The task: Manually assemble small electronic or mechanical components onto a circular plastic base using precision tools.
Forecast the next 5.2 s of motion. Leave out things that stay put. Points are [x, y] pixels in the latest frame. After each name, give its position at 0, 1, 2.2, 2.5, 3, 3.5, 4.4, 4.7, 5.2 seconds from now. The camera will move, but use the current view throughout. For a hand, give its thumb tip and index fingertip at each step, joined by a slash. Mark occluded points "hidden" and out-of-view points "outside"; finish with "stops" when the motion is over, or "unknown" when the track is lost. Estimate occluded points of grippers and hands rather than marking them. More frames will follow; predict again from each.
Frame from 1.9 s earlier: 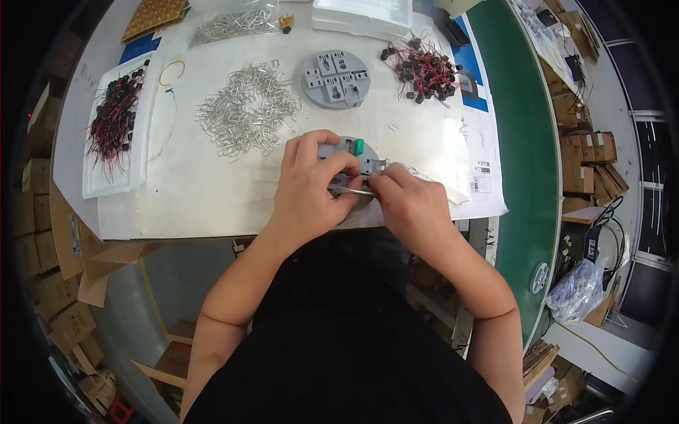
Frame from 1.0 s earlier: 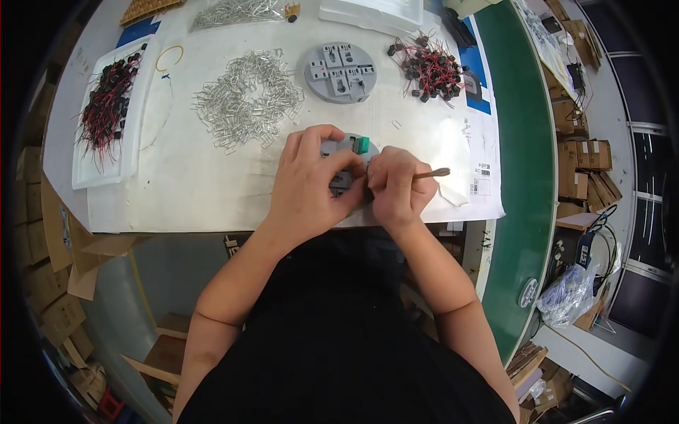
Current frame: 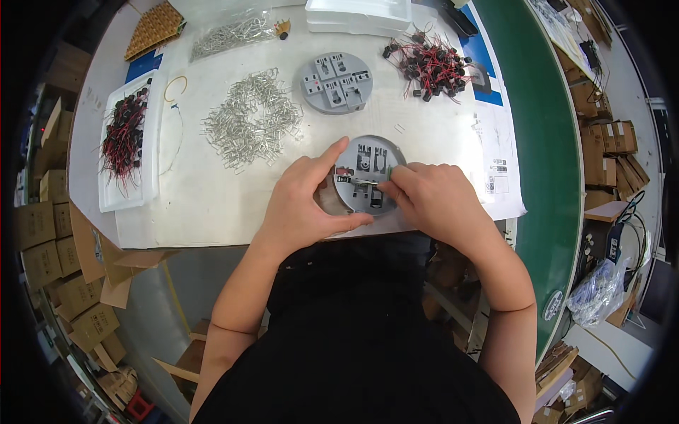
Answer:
gray circular plastic base: [369, 176] [369, 177] [368, 178] [370, 172] [400, 167] [556, 167] [571, 208] stops
gray circular plastic base: [336, 82] [336, 82] [336, 82] [336, 82] [336, 82] [336, 82] [335, 176] [339, 180] [345, 177]
thin metal hand tool: [373, 183] [370, 183] [365, 182] [365, 175] [369, 215] hidden hidden [387, 121] [405, 112]
small green block: hidden hidden hidden hidden hidden [315, 178] [323, 146] [327, 150] [333, 147]
left hand: [365, 220]/[346, 139] [365, 221]/[348, 140] [361, 220]/[351, 138] [363, 216]/[350, 131] [339, 169]/[340, 145] [321, 181]/[323, 169] [341, 210]/[336, 153] [342, 214]/[338, 157] [351, 212]/[344, 152]
right hand: [386, 187]/[407, 190] [382, 187]/[399, 189] [392, 191]/[397, 192] [386, 184]/[397, 184] [382, 194]/[389, 170] [568, 175]/[574, 181] [376, 184]/[372, 173] [389, 138]/[392, 129] [404, 134]/[410, 130]

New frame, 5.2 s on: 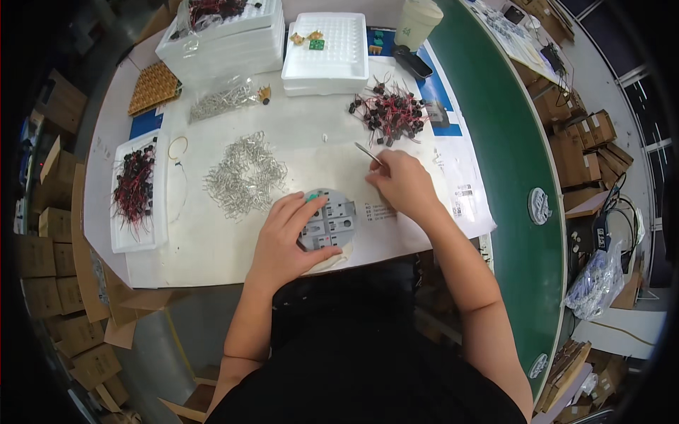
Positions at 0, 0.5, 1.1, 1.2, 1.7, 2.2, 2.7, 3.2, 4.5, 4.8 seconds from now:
gray circular plastic base: [327, 220] [334, 214] [337, 212] [337, 214] [332, 218] [329, 217] [331, 218] [330, 217] [337, 211] [332, 209]
thin metal hand tool: [373, 158] [360, 156] [349, 165] [345, 169] [344, 208] [347, 215] [345, 222] [418, 125] [389, 220] [358, 213]
small green block: [313, 196] [313, 188] [318, 186] [319, 187] [316, 186] [322, 190] [327, 193] [329, 193] [334, 185] [334, 185]
left hand: [334, 250]/[322, 200] [343, 249]/[321, 190] [345, 246]/[324, 189] [346, 246]/[325, 189] [344, 249]/[324, 188] [323, 223]/[309, 182] [328, 201]/[326, 187] [332, 201]/[330, 188] [337, 220]/[336, 218] [333, 221]/[328, 215]
right hand: [375, 177]/[380, 172] [352, 178]/[357, 175] [342, 183]/[351, 184] [342, 186]/[351, 183] [345, 216]/[337, 192] [336, 231]/[341, 187] [331, 233]/[345, 193] [416, 137]/[418, 126] [366, 224]/[365, 211] [362, 217]/[359, 206]

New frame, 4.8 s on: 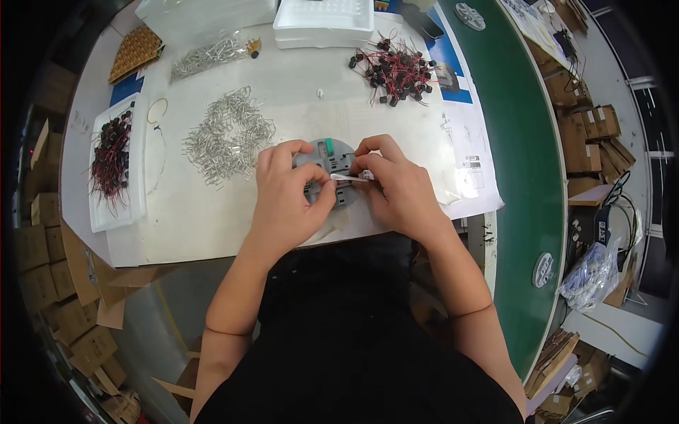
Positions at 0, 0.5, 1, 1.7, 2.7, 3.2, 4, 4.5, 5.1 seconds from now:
gray circular plastic base: [327, 174] [326, 171] [326, 171] [324, 171] [317, 175] [312, 172] [329, 176] [326, 175] [320, 180]
thin metal hand tool: [355, 179] [389, 173] [401, 189] [345, 176] [399, 157] [370, 170] [336, 185] stops
small green block: [329, 145] [329, 145] [329, 145] [329, 145] [329, 145] [288, 174] hidden hidden hidden
black component with red wires: [358, 184] [354, 187] [356, 189] hidden [344, 179] [334, 179] [317, 179] stops
left hand: [327, 186]/[322, 180] [344, 197]/[340, 186] [349, 199]/[347, 196] [323, 185]/[321, 174] [337, 211]/[334, 172] [343, 209]/[330, 153] [334, 223]/[318, 147] stops
right hand: [360, 184]/[357, 171] [356, 195]/[357, 185] [357, 196]/[357, 182] [360, 181]/[355, 169] [376, 150]/[359, 177] [443, 125]/[418, 150] [348, 184]/[373, 196] [346, 185]/[371, 196] [351, 193]/[357, 197]

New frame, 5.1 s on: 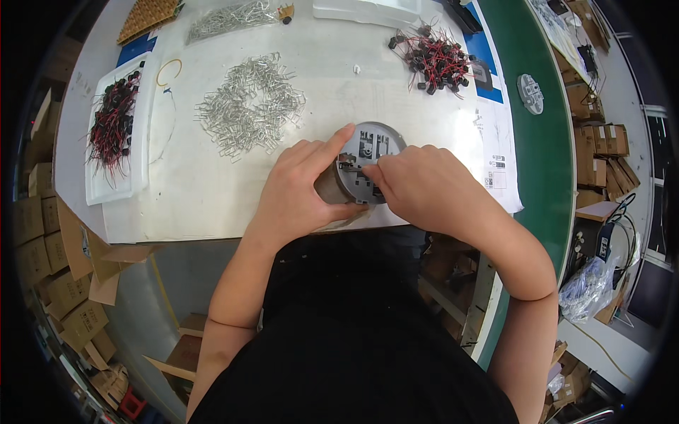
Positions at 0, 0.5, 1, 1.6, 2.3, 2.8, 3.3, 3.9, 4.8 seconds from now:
gray circular plastic base: [371, 162] [373, 161] [459, 157] [537, 196] [588, 231] stops
gray circular plastic base: [530, 94] [530, 94] [530, 94] [530, 94] [353, 162] [362, 163] stops
thin metal hand tool: [359, 167] [360, 168] [357, 192] [357, 135] [357, 72] [323, 76] [382, 60] [367, 88] [368, 90]
left hand: [353, 208]/[356, 126] [351, 208]/[356, 127] [332, 170]/[334, 140] [312, 162]/[317, 150] [348, 205]/[347, 147] [353, 207]/[354, 153] stops
right hand: [381, 179]/[384, 183] [375, 174]/[401, 189] [378, 195]/[378, 166] [553, 153]/[559, 159] [354, 113]/[350, 102] [313, 91]/[311, 78] [365, 89]/[368, 88] [365, 131]/[377, 109] [360, 132]/[376, 111]

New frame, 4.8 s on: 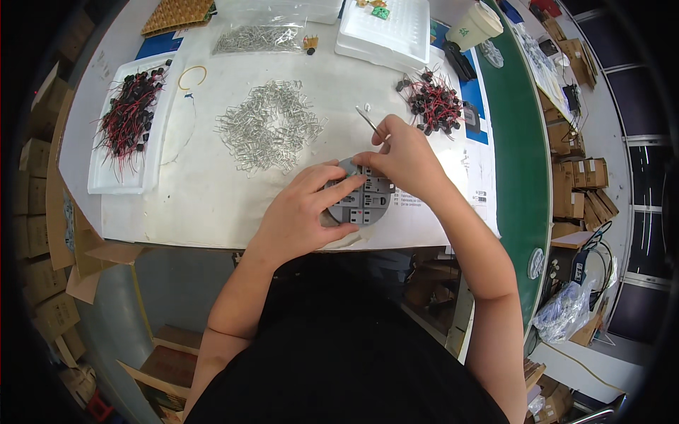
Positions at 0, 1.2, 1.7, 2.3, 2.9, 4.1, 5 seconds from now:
thin metal hand tool: [375, 127] [371, 220] [412, 124] [441, 202] [393, 219] [405, 211] [410, 213]
small green block: hidden [360, 170] [366, 177] [378, 175] stops
black component with red wires: hidden hidden hidden [396, 194] [385, 211] [382, 210] [376, 213]
left hand: [350, 228]/[362, 181] [360, 181]/[364, 165] [369, 189]/[372, 167] [387, 202]/[386, 183] [364, 212]/[357, 208] [364, 207]/[366, 165] [361, 208]/[360, 165]
right hand: [364, 164]/[379, 146] [368, 200]/[372, 180] [420, 139]/[419, 124] [398, 201]/[398, 187] [393, 218]/[391, 202] [388, 214]/[390, 201] [381, 225]/[381, 207]

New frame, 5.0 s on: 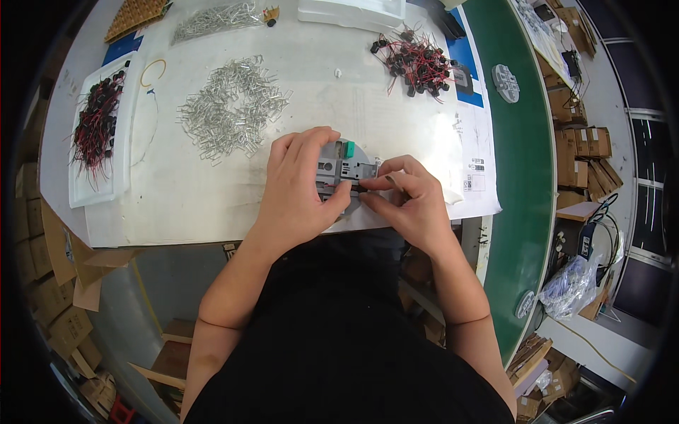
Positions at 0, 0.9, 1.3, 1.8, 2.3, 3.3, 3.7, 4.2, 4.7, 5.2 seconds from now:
gray circular plastic base: [337, 175] [337, 176] [340, 163] [350, 152] [353, 163] [353, 166] [353, 164] [355, 165] [360, 160] [517, 121]
thin metal hand tool: [397, 185] [418, 186] [473, 168] [366, 180] [350, 170] [341, 170] [345, 169] [341, 172] [379, 164] hidden
small green block: [349, 149] [349, 149] [306, 151] hidden hidden hidden hidden hidden hidden hidden
black component with red wires: [359, 188] hidden hidden [325, 160] [327, 161] [330, 163] [328, 161] [330, 162] [335, 157] hidden
left hand: [339, 184]/[333, 136] [344, 187]/[340, 138] [351, 197]/[360, 129] [345, 202]/[320, 123] [337, 203]/[333, 124] [339, 208]/[340, 126] [336, 208]/[339, 127] [337, 207]/[340, 126] [319, 190]/[324, 148] [313, 172]/[318, 164]
right hand: [365, 201]/[364, 181] [417, 165]/[374, 187] [489, 140]/[447, 159] [383, 178]/[384, 171] [361, 174]/[379, 181] [354, 175]/[374, 186] [362, 175]/[386, 185] [358, 179]/[382, 189] [362, 203]/[382, 188] [522, 140]/[533, 137]

